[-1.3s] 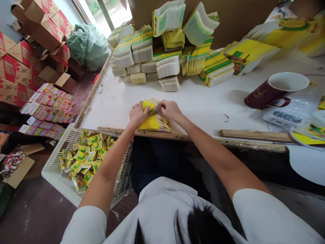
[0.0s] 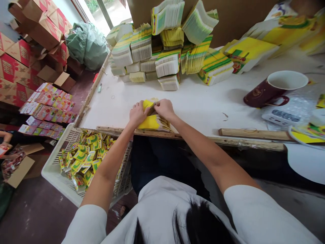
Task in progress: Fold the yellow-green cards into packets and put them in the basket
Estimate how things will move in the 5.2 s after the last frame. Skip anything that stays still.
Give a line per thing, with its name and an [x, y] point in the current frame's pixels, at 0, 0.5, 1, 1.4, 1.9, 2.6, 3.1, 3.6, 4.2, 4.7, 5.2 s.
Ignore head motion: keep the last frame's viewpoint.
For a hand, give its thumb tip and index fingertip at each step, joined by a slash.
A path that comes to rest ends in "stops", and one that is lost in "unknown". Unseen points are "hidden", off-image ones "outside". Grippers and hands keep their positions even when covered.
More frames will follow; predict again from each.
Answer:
right hand: [154, 106]/[155, 108] [160, 106]/[157, 106] [164, 104]/[159, 101] [162, 105]/[160, 107] [158, 103]/[158, 102] [153, 106]/[156, 107] [163, 104]/[160, 104] [163, 106]/[160, 106] [163, 106]/[160, 107] [161, 104]/[160, 102] [152, 106]/[152, 108]

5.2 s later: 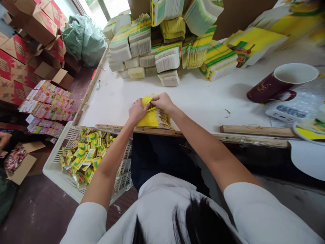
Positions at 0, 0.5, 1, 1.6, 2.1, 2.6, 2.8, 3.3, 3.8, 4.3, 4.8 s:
right hand: [151, 103]/[152, 105] [164, 104]/[158, 104] [164, 100]/[162, 96] [163, 103]/[161, 105] [159, 99]/[159, 99] [150, 102]/[151, 102] [158, 100]/[157, 101] [160, 110]/[164, 114] [164, 101]/[162, 102] [161, 98]/[161, 99] [158, 96]/[159, 96]

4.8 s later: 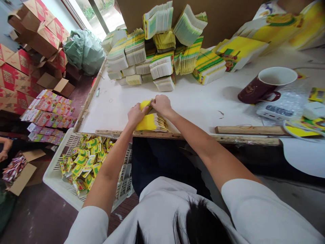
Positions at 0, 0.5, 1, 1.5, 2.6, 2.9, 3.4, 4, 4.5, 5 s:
right hand: [154, 101]/[156, 101] [154, 100]/[154, 100] [157, 105]/[156, 104] [159, 105]/[157, 103] [149, 106]/[151, 108] [156, 103]/[155, 107] [163, 102]/[160, 98] [161, 102]/[161, 100] [149, 107]/[151, 108] [161, 107]/[157, 108]

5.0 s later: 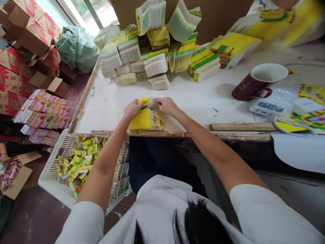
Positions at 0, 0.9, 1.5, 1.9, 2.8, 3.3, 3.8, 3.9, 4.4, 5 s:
right hand: [157, 106]/[153, 107] [161, 104]/[157, 104] [157, 101]/[156, 100] [159, 101]/[158, 101] [157, 101]/[155, 104] [155, 99]/[154, 100] [146, 104]/[148, 106] [150, 102]/[150, 103] [155, 112]/[149, 114] [160, 102]/[158, 103]

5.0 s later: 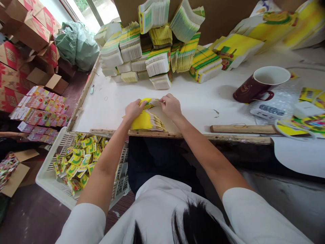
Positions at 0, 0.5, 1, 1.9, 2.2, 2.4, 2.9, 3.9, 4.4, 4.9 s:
right hand: [161, 102]/[159, 103] [159, 101]/[157, 100] [155, 98]/[155, 96] [153, 104]/[154, 102] [153, 105]/[156, 102] [153, 106]/[155, 103] [159, 104]/[158, 105] [158, 97]/[157, 98] [158, 98]/[156, 100] [157, 101]/[156, 102]

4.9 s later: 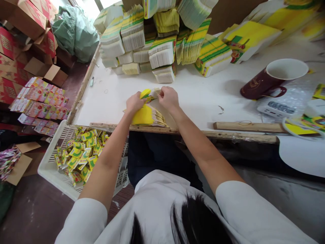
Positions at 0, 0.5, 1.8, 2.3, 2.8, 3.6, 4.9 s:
left hand: [146, 99]/[142, 97] [146, 99]/[142, 97] [146, 99]/[143, 98] [146, 100]/[143, 98] [146, 102]/[143, 99] [145, 92]/[143, 97] [147, 94]/[144, 98]
right hand: [159, 95]/[158, 96] [158, 92]/[156, 93] [158, 92]/[156, 93] [154, 92]/[155, 94] [151, 98]/[150, 100] [160, 113]/[156, 112] [162, 92]/[161, 93]

